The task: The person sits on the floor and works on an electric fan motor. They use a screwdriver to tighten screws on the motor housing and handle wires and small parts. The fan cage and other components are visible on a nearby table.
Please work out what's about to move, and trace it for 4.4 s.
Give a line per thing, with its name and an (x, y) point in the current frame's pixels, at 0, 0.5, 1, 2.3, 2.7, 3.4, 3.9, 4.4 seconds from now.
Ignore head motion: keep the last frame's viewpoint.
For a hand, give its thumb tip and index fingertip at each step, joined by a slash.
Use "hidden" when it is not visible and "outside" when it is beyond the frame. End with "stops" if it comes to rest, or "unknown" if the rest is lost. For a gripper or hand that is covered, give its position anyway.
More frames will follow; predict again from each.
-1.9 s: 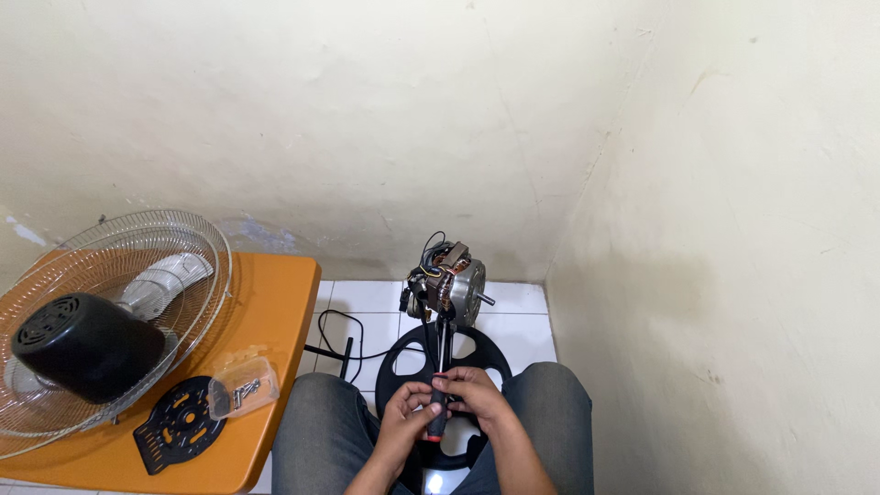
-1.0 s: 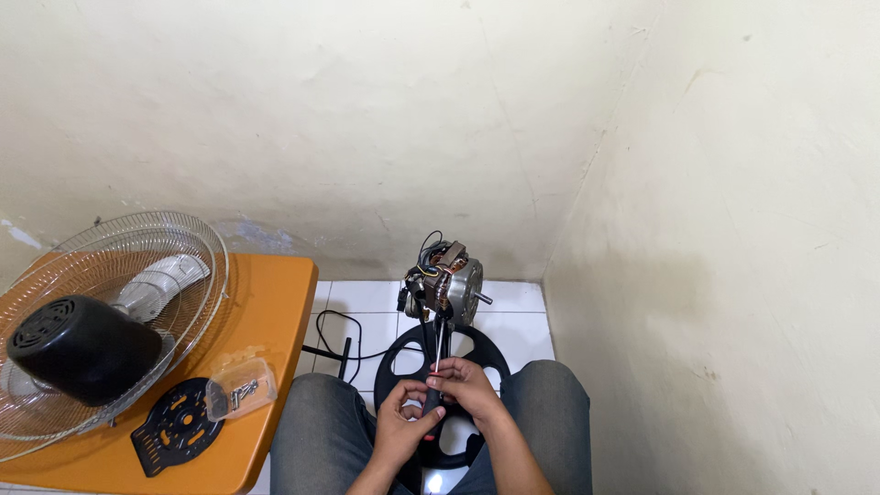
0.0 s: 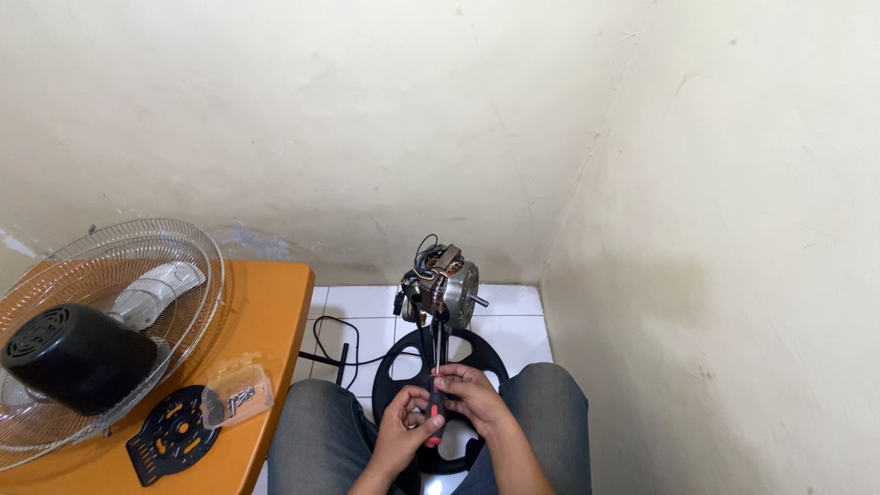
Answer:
left hand: (441, 416)/(433, 400) (432, 407)/(442, 400) (422, 405)/(432, 394) (442, 417)/(440, 393) stops

